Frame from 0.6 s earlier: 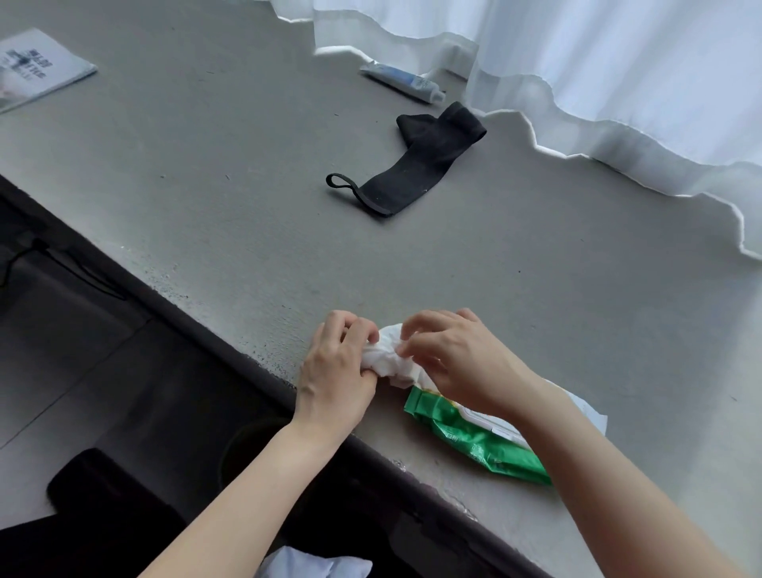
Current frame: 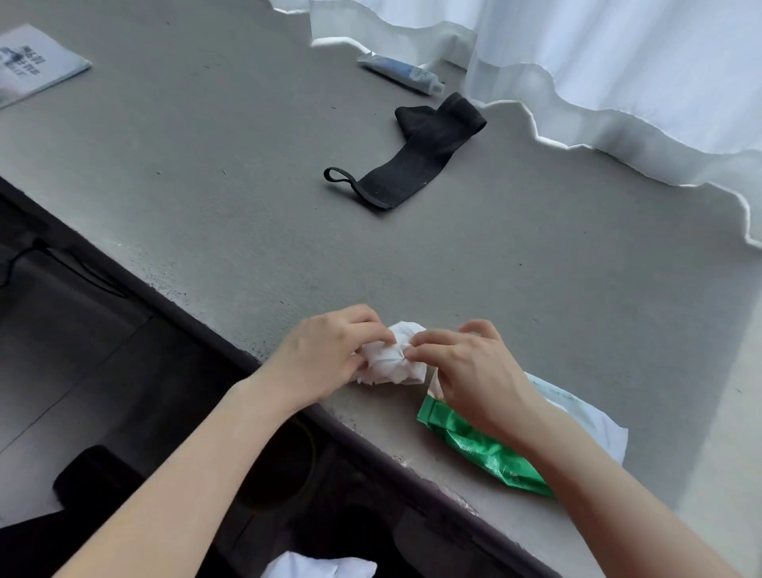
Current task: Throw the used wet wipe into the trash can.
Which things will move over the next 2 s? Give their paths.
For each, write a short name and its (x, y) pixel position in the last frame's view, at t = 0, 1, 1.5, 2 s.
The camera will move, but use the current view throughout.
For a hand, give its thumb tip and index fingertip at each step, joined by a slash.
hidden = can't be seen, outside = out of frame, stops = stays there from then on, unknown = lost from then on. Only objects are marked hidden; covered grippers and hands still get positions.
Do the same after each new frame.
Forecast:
crumpled white wet wipe: (394, 355) (331, 341) (127, 534) (236, 480)
left hand: (358, 360)/(390, 345) (328, 365)/(315, 331) (126, 551)/(106, 527) (230, 483)/(221, 471)
right hand: (445, 364)/(406, 365) (358, 347)/(341, 331) (139, 527)/(133, 512) (247, 473)/(245, 473)

